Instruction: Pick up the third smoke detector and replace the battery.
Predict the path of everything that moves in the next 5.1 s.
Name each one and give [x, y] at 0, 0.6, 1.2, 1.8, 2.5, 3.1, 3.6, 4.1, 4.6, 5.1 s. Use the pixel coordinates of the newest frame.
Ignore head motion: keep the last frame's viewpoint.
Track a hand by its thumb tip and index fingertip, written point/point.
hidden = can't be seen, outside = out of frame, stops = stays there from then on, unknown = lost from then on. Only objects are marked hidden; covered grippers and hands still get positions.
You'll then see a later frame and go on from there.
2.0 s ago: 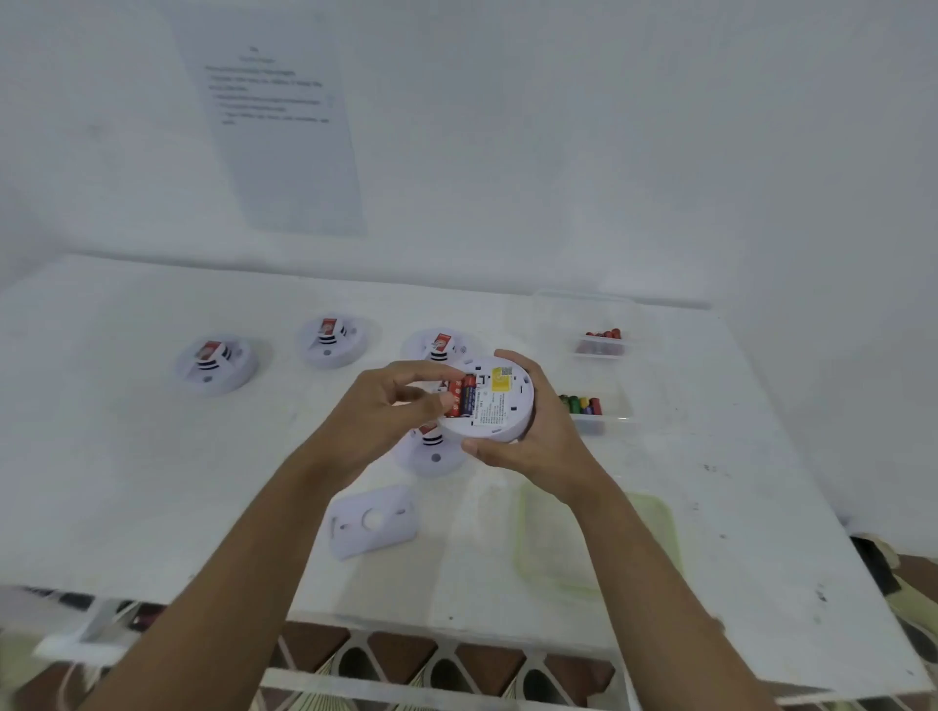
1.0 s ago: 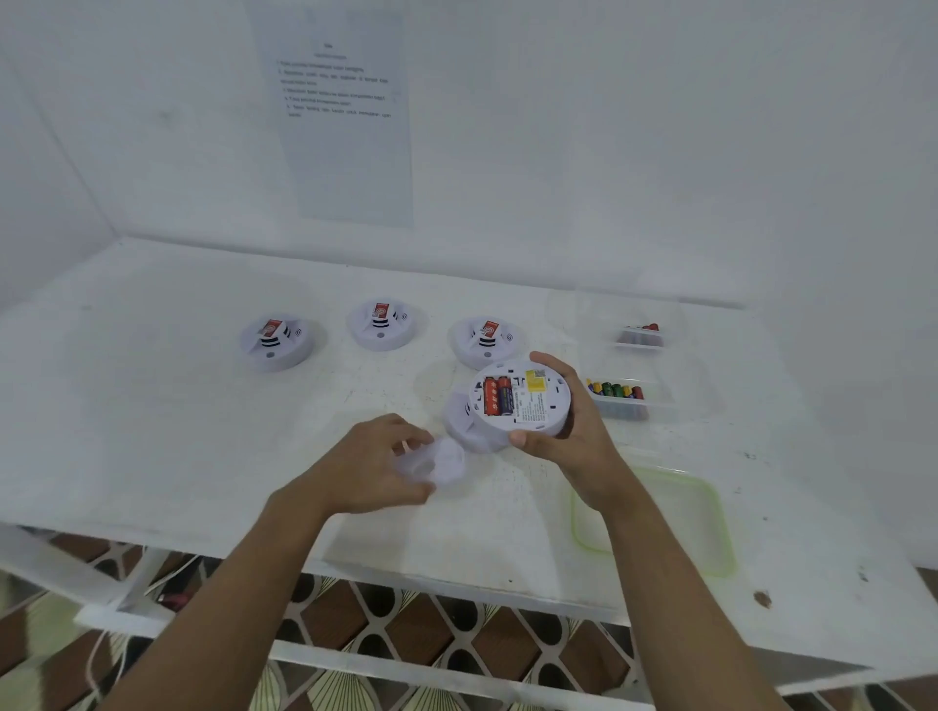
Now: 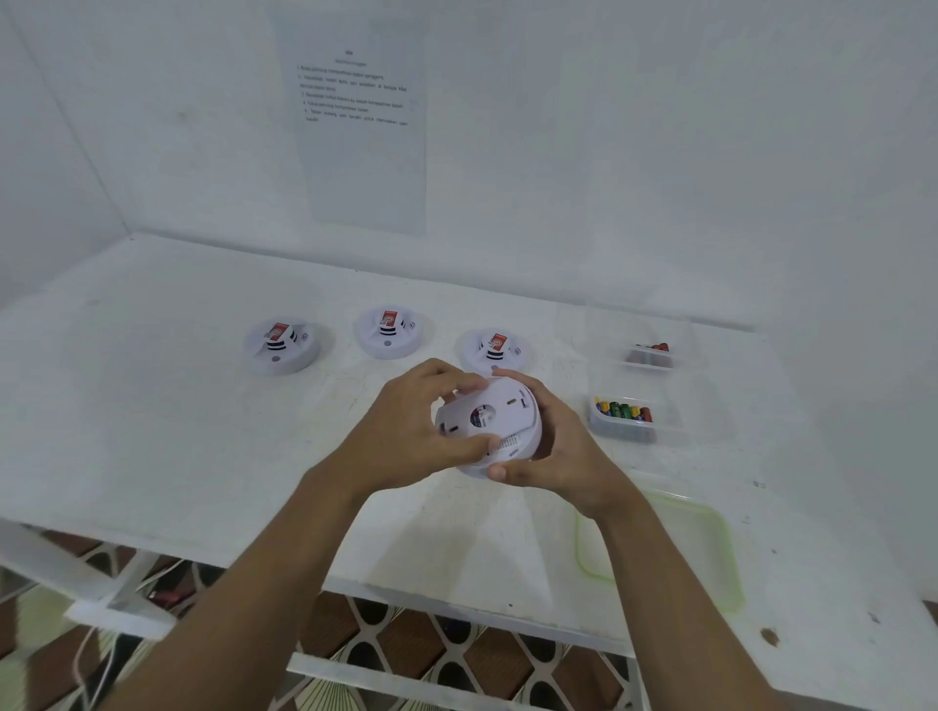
white round smoke detector: [498, 427] [491, 427] [492, 412] [458, 390] [450, 391] [452, 393] [447, 394] [452, 400] [484, 387] [511, 375]
left hand: [496, 441]/[486, 382] [491, 444]/[489, 387] [467, 444]/[467, 398] [452, 417]/[429, 355] [444, 425]/[418, 354] [446, 425]/[418, 354] [442, 427]/[422, 357] [440, 429]/[419, 370] [473, 409]/[451, 349] [506, 398]/[483, 341]
right hand: [487, 470]/[494, 380] [484, 469]/[489, 377] [509, 391]/[491, 373] [500, 387]/[496, 361] [472, 412]/[488, 358] [473, 413]/[490, 362] [469, 414]/[487, 363] [476, 419]/[490, 369] [514, 407]/[524, 353] [541, 396]/[546, 344]

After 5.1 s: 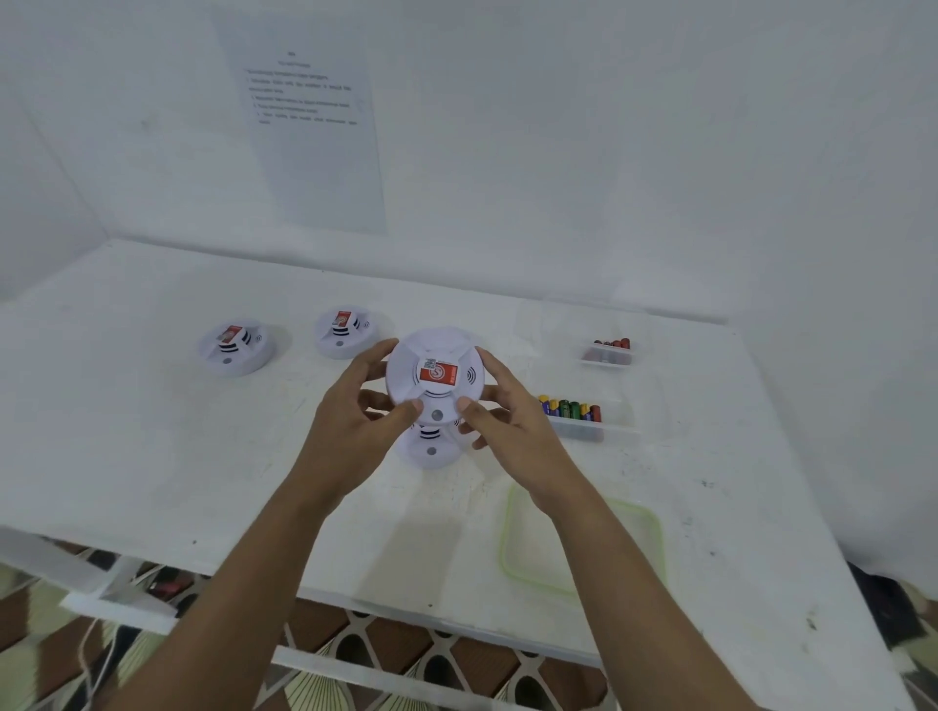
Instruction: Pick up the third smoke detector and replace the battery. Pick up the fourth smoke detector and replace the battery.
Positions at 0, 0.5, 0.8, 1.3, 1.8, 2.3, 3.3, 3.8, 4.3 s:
white round smoke detector: [435, 375] [401, 387] [357, 379] [304, 374] [296, 378] [305, 405] stops
white round smoke detector: [344, 330] [344, 330] [344, 330] [344, 330] [344, 330] [344, 330] [338, 324] [314, 330] [311, 337]
left hand: [422, 400]/[402, 342] [383, 410]/[368, 352] [340, 403]/[324, 345] [287, 398]/[275, 348] [282, 397]/[272, 354] [292, 415]/[290, 399] [248, 419]/[252, 396] [248, 419]/[254, 395] [264, 346]/[284, 358]
right hand: [461, 397]/[470, 344] [425, 412]/[439, 357] [379, 404]/[396, 353] [322, 389]/[340, 347] [313, 390]/[326, 354] [303, 411]/[325, 393] [311, 341]/[358, 300] [279, 330]/[325, 295] [288, 325]/[321, 325]

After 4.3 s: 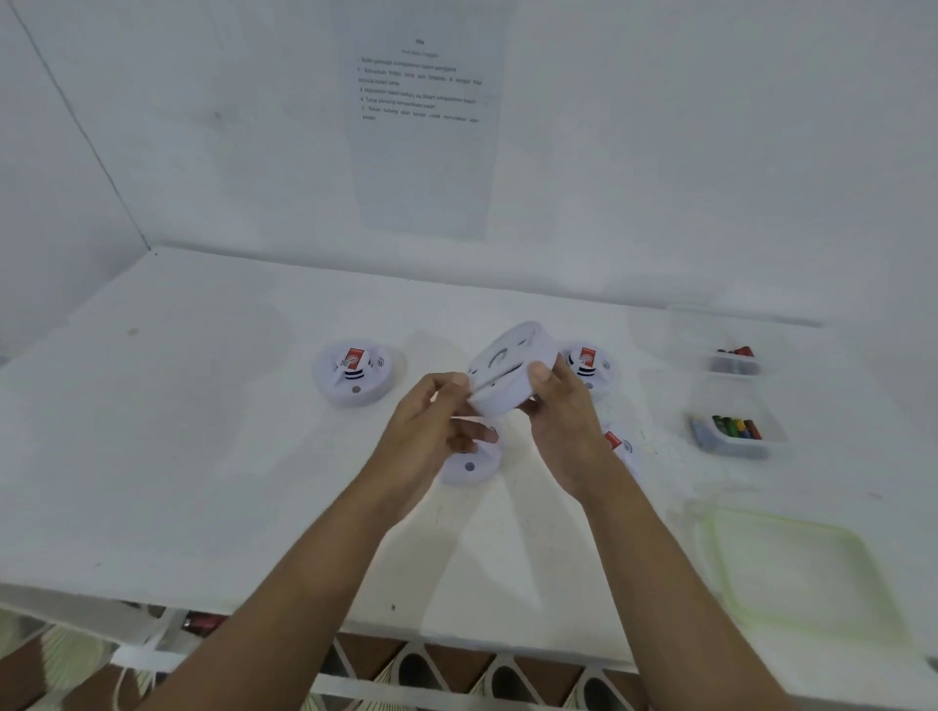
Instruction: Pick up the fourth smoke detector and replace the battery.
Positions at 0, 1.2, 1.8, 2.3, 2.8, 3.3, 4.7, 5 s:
white round smoke detector: [510, 368] [750, 487] [772, 498] [760, 486] [769, 498] [752, 495] [749, 496] [787, 479]
white detector back plate: [504, 356] [771, 482] [801, 495] [815, 488] [773, 502] [627, 557] [659, 568] [659, 568]
left hand: [459, 381]/[475, 392] [752, 527]/[711, 441] [770, 534]/[728, 466] [798, 520]/[739, 460] [744, 541]/[708, 462] [620, 596]/[581, 516] [740, 481]/[712, 441] [765, 473]/[777, 431]
right hand: [516, 361]/[503, 352] [781, 507]/[704, 416] [812, 538]/[720, 423] [769, 538]/[726, 416] [786, 528]/[717, 422] [770, 537]/[729, 437] [774, 450]/[762, 435] [827, 449]/[786, 430]

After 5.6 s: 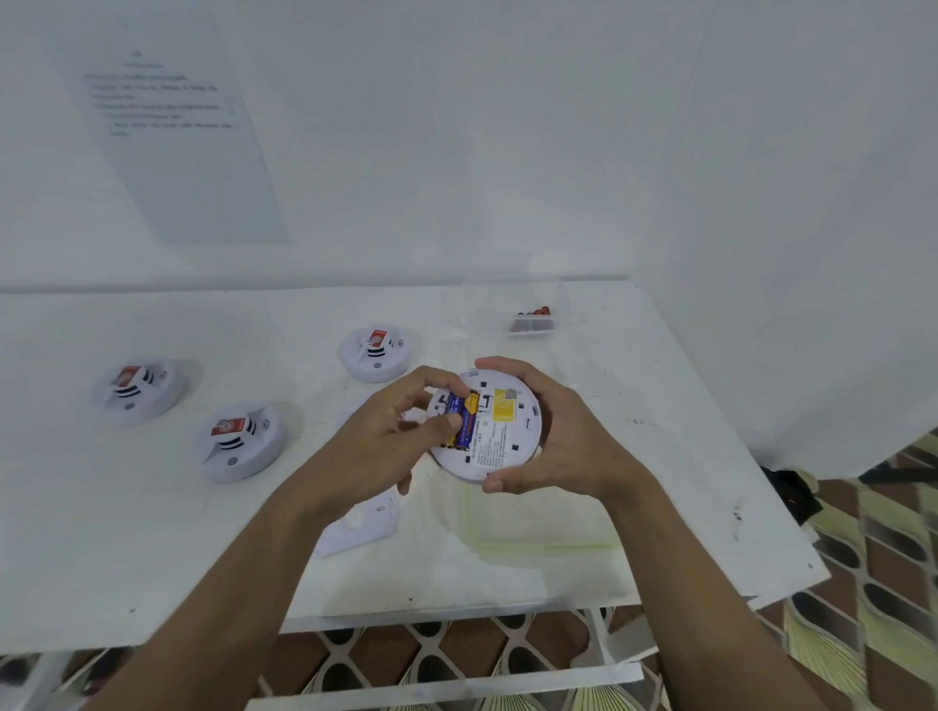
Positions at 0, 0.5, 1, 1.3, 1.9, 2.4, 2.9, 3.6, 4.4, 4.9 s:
white round smoke detector: [485, 425] [482, 432] [505, 427] [532, 409] [611, 386] [631, 385] [648, 402] [656, 404] [638, 356] [626, 343]
blue and yellow battery: [467, 419] [463, 427] [480, 413] [502, 382] [536, 374] [569, 374] stops
blue and yellow battery: [454, 416] [454, 416] [454, 416] [454, 416] [454, 416] [454, 416] [702, 382] [699, 397] [561, 371] [553, 378]
left hand: [456, 408]/[470, 391] [452, 390]/[464, 401] [490, 398]/[467, 396] [495, 373]/[485, 363] [540, 362]/[531, 354] [564, 339]/[556, 342] [608, 413]/[618, 393] [624, 405]/[631, 395] [563, 349]/[547, 360] [555, 349]/[546, 364]
right hand: [483, 483]/[479, 369] [480, 476]/[476, 375] [499, 470]/[504, 377] [522, 455]/[534, 363] [604, 425]/[610, 349] [631, 423]/[631, 352] [645, 445]/[638, 364] [656, 443]/[640, 364] [634, 389]/[638, 323] [619, 373]/[630, 311]

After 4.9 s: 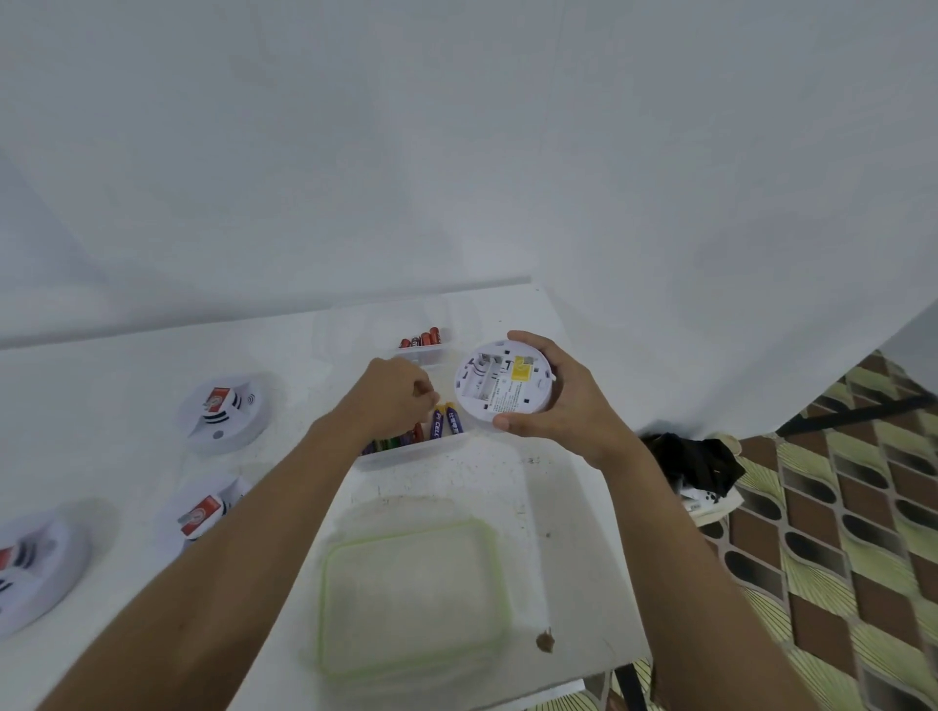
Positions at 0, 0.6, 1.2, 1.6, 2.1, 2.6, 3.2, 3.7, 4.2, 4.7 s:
white round smoke detector: [504, 383] [483, 353] [479, 354] [474, 360] [471, 365] [475, 357] [487, 353] [490, 356] [504, 384] [492, 450]
red battery: hidden hidden [436, 308] [463, 354] [465, 366] [467, 358] [490, 364] stops
red and black battery: hidden hidden hidden hidden hidden hidden hidden [432, 309] [472, 377] [456, 437]
left hand: [435, 389]/[427, 406] [408, 340]/[404, 329] [425, 297]/[426, 288] [454, 330]/[456, 325] [453, 345]/[463, 341] [457, 343]/[470, 335] [420, 342]/[416, 335] [426, 295]/[416, 288] [471, 391]/[466, 372] [449, 466]/[466, 437]
right hand: [496, 423]/[508, 342] [470, 389]/[491, 318] [468, 388]/[490, 320] [463, 394]/[480, 325] [461, 398]/[473, 327] [464, 391]/[477, 323] [476, 386]/[493, 322] [475, 389]/[498, 323] [486, 426]/[508, 346] [485, 503]/[492, 401]

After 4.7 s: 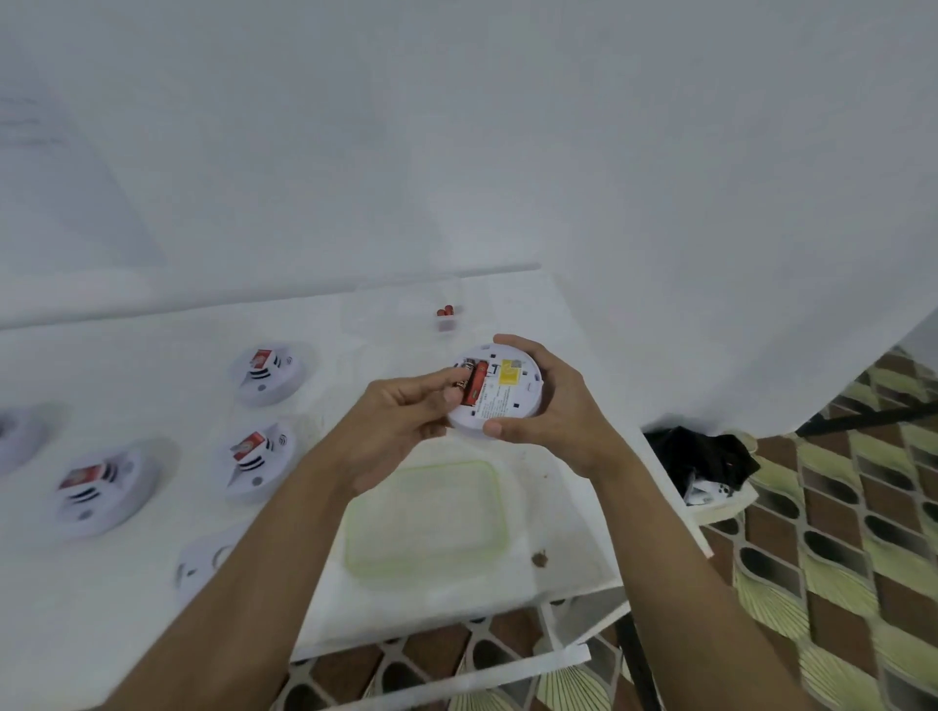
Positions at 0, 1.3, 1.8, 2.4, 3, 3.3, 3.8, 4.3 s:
white round smoke detector: [494, 388] [293, 437] [249, 462] [190, 481] [187, 486] [184, 484] [163, 472] [140, 454]
white detector back plate: [210, 563] [207, 566] [49, 507] [79, 502] [90, 503] [78, 504] [63, 478] hidden
red and black battery: [463, 378] [254, 441] [254, 441] hidden hidden hidden hidden hidden
left hand: [456, 396]/[472, 378] [236, 599]/[237, 515] [112, 518]/[132, 469] [165, 516]/[186, 439] [157, 513]/[193, 440] [140, 519]/[189, 437] [138, 509]/[140, 452] [126, 463]/[110, 405]
right hand: [487, 430]/[495, 350] [285, 492]/[301, 394] [253, 528]/[250, 419] [205, 539]/[178, 436] [181, 539]/[183, 436] [187, 538]/[175, 437] [141, 454]/[181, 431] [184, 438]/[187, 409]

